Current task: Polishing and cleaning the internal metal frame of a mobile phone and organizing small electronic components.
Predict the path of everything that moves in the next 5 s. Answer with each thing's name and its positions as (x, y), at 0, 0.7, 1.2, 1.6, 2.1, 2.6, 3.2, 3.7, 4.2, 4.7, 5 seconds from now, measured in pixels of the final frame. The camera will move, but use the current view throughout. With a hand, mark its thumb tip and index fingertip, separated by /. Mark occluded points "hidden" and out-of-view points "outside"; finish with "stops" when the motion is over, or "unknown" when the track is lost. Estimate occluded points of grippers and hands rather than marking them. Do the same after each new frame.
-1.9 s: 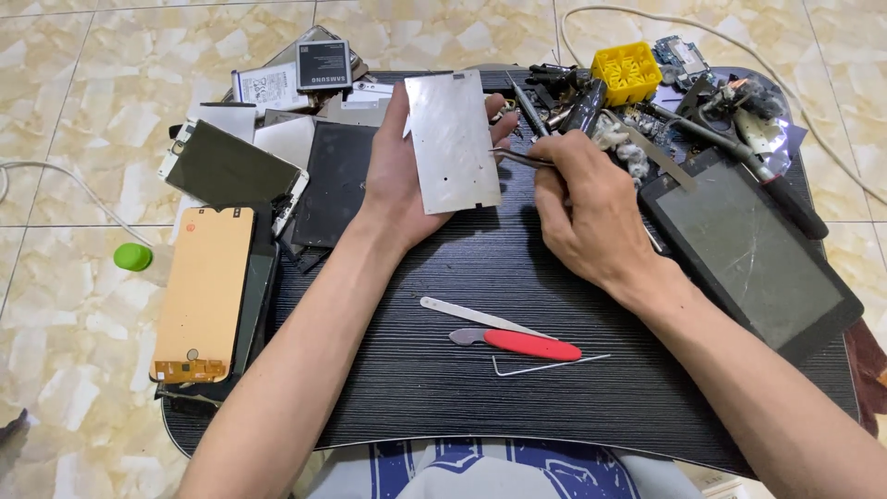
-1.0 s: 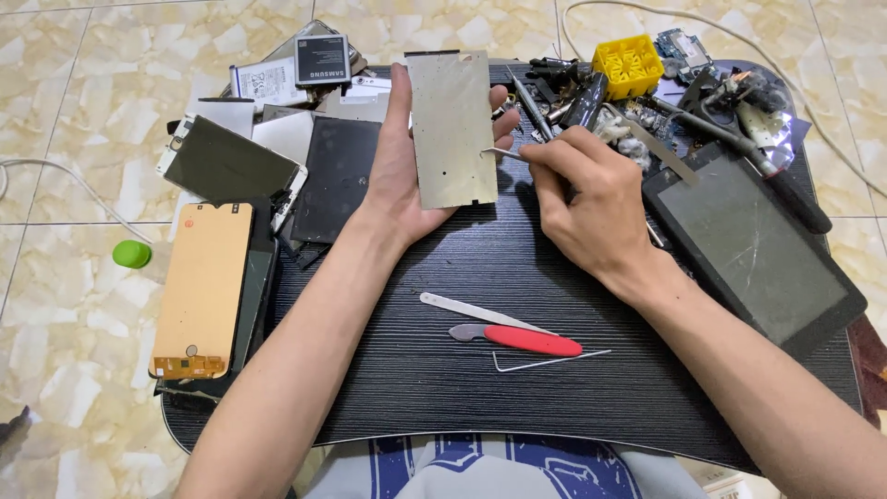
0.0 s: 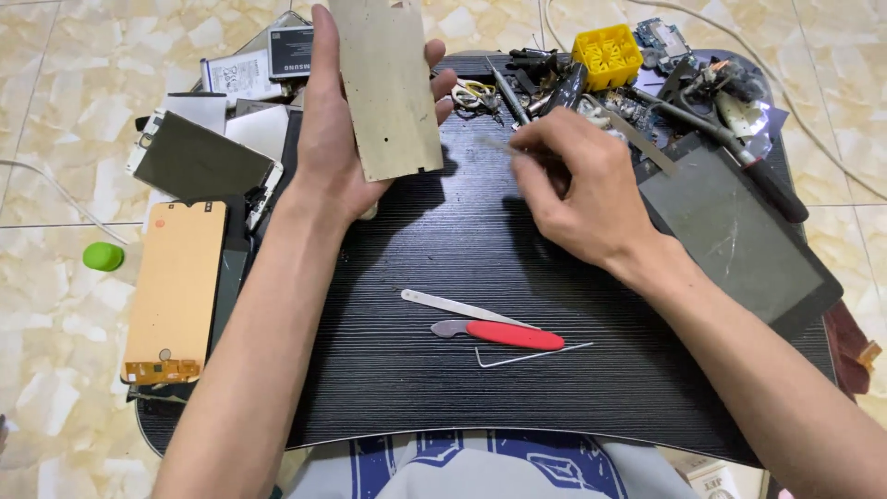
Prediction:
thin silver metal plate: (387, 86) (365, 88) (368, 87) (370, 90) (369, 93) (372, 97) (396, 109) (391, 108) (377, 97) (375, 101) (365, 97)
dark curved-tip tweezers: (527, 155) (489, 218) stops
left hand: (317, 24)/(411, 12) (291, 26)/(386, 19) (296, 25)/(388, 13) (299, 29)/(390, 19) (298, 31)/(390, 23) (306, 35)/(394, 33) (340, 47)/(418, 46) (334, 45)/(416, 46) (308, 40)/(395, 29) (305, 45)/(390, 35) (295, 42)/(379, 29)
right hand: (522, 160)/(516, 153) (448, 255)/(446, 247) (428, 275)/(406, 265) (420, 272)/(395, 263) (422, 285)/(381, 272) (449, 274)/(393, 267) (392, 289)/(368, 276) (422, 297)/(382, 293) (468, 166)/(442, 155) (490, 127)/(474, 121) (489, 149)/(477, 138)

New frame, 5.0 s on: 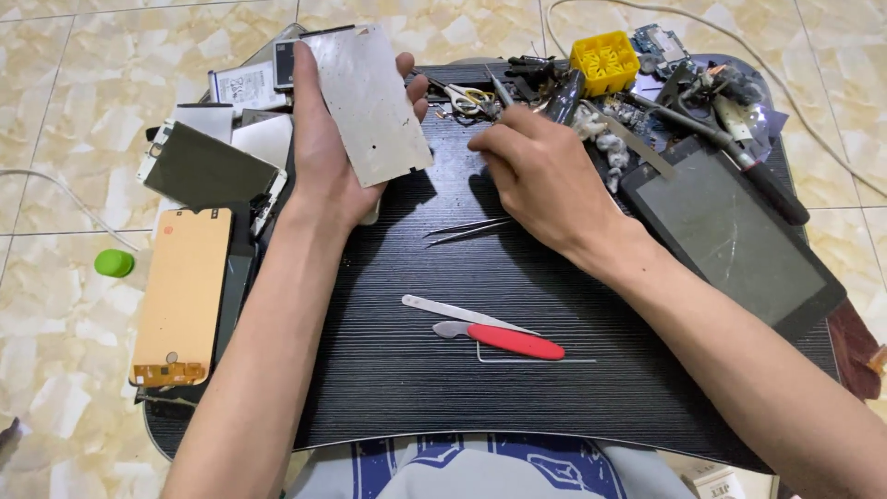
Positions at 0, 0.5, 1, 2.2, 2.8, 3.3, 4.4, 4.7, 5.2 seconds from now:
dark curved-tip tweezers: (482, 227) (482, 227) (479, 226) (542, 191) (540, 198) stops
flat silver straight tweezers: (467, 315) (467, 315) (467, 315) (467, 315) (467, 315) (448, 325) (435, 341) stops
red-handled pry knife: (499, 338) (499, 338) (499, 338) (499, 338) (499, 338) (491, 322) (449, 302) (446, 299) (455, 264)
left hand: (297, 51)/(380, 37) (290, 51)/(377, 36) (290, 48)/(382, 39) (289, 48)/(373, 34) (291, 48)/(380, 41) (298, 42)/(390, 38) (297, 45)/(398, 51) (300, 45)/(400, 54) (294, 46)/(393, 48)
right hand: (488, 154)/(476, 143) (505, 186)/(490, 184) (484, 184)/(496, 183) (526, 200)/(522, 186) (479, 249)/(502, 252) (479, 330)/(474, 322) (428, 305)/(409, 297) (426, 303)/(408, 298) (437, 260)/(421, 253)

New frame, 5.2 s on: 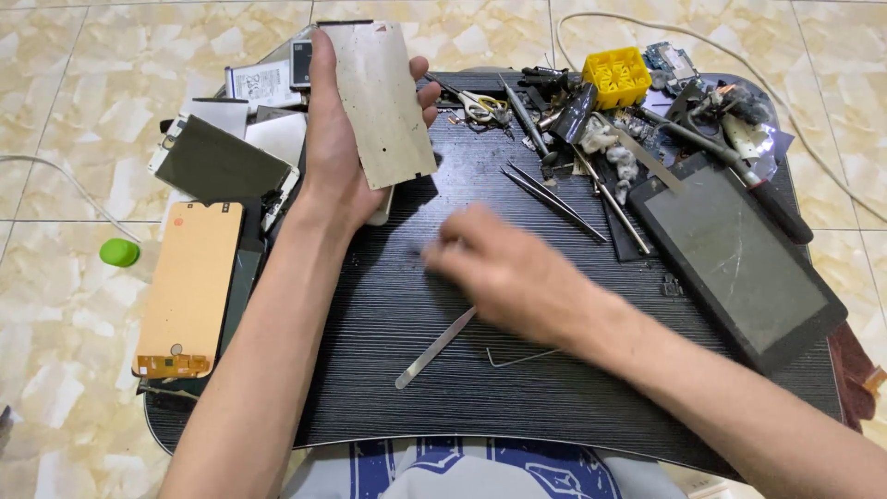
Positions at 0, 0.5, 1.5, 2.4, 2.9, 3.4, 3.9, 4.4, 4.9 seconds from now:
red-handled pry knife: (464, 266) (448, 287) (456, 285) (468, 280) (479, 247) (459, 261) (490, 224) (486, 223) (499, 182)
left hand: (315, 41)/(411, 48) (316, 43)/(416, 56) (326, 44)/(424, 62) (319, 43)/(418, 57) (322, 46)/(413, 54) (315, 42)/(409, 52) (318, 46)/(407, 49) (308, 43)/(406, 53) (304, 47)/(397, 51)
right hand: (446, 261)/(430, 254) (431, 292)/(421, 279) (440, 283)/(429, 270) (450, 273)/(436, 259) (467, 238)/(449, 223) (441, 257)/(426, 240) (478, 208)/(456, 195) (474, 215)/(454, 202) (452, 210)/(468, 167)

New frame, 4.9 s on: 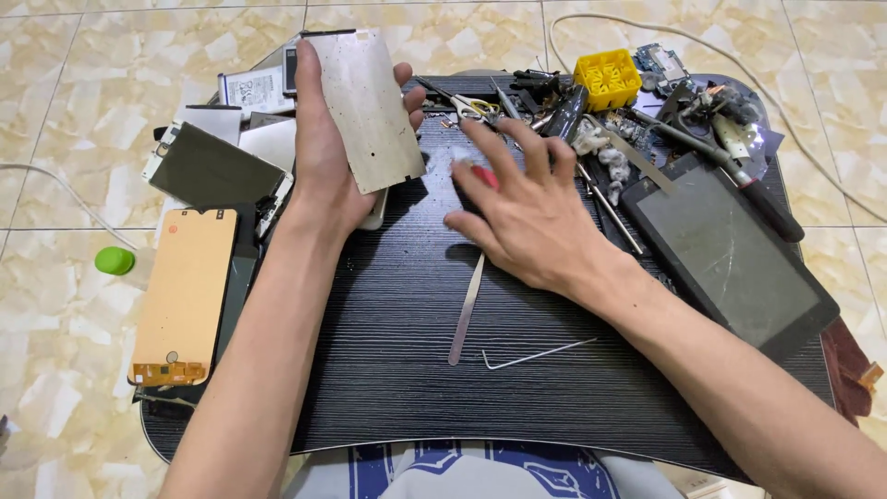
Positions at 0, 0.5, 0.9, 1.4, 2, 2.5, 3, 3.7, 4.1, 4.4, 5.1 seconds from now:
thin silver metal plate: (363, 109) (354, 106) (354, 106) (358, 106) (388, 116) (435, 142) (430, 140) (452, 186) (459, 205) stops
left hand: (298, 51)/(391, 54) (286, 52)/(371, 45) (287, 51)/(376, 47) (292, 49)/(378, 43) (326, 54)/(427, 66) (384, 77)/(469, 92) (382, 79)/(451, 85) (464, 153)/(429, 114) (543, 153)/(544, 123) (555, 160)/(556, 132) (559, 151)/(569, 149)
right hand: (447, 211)/(462, 168) (422, 314)/(400, 273) (431, 254)/(428, 206) (516, 155)/(536, 120) (539, 107)/(554, 139) (587, 97)/(570, 103) (582, 115)/(599, 98) (576, 123)/(603, 112) (572, 131)/(600, 116) (572, 135)/(596, 121) (580, 145)/(574, 135)

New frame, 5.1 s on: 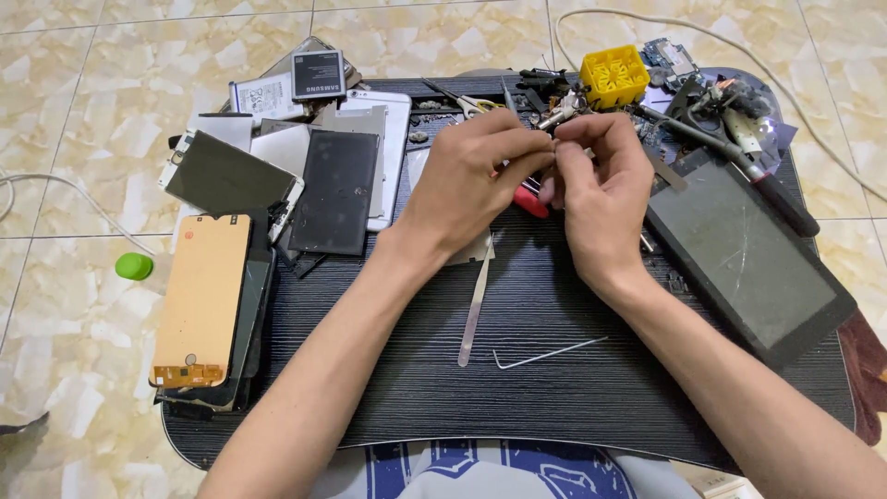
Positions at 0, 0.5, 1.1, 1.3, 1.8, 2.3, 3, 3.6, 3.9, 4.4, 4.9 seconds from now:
left hand: (547, 151)/(557, 149) (561, 139)/(566, 118) (635, 200)/(655, 194) (621, 208)/(642, 198) (618, 209)/(619, 204) (595, 162)/(619, 153) (484, 163)/(459, 109) (444, 126)/(419, 157) (474, 113)/(465, 94) (419, 76)/(444, 58) (462, 89)/(470, 74)
right hand: (569, 144)/(563, 134) (501, 226)/(491, 218) (478, 255)/(492, 274) (478, 254)/(494, 275) (480, 253)/(491, 272) (471, 270)/(476, 269) (520, 165)/(523, 140) (529, 137)/(557, 160) (537, 120)/(521, 59) (548, 106)/(491, 90) (586, 82)/(500, 68)

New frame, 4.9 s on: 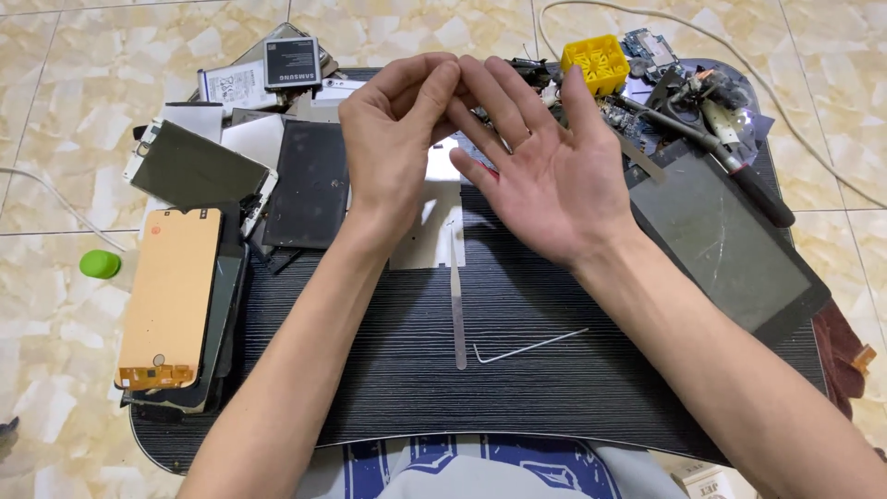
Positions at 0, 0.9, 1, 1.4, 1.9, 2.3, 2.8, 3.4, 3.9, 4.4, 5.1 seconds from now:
flat silver straight tweezers: (457, 302) (480, 268) (514, 282) (522, 114) (525, 116) (528, 115) (527, 126) (484, 142) (487, 141) (493, 131) (496, 133)
left hand: (451, 76)/(460, 61) (405, 77)/(427, 71) (388, 72)/(424, 68) (400, 68)/(463, 61) (400, 69)/(451, 46) (391, 70)/(447, 46) (393, 70)/(458, 65) (421, 74)/(516, 88) (429, 76)/(525, 90) (429, 77)/(521, 89) (447, 96)/(531, 92)
right hand: (577, 70)/(490, 55) (487, 279)/(505, 291) (496, 247)/(502, 253) (522, 120)/(519, 94) (532, 118)/(523, 110) (532, 123)/(527, 112) (525, 127)/(517, 117) (484, 149)/(477, 128) (486, 149)/(483, 131) (495, 140)/(490, 124) (496, 145)/(486, 131)

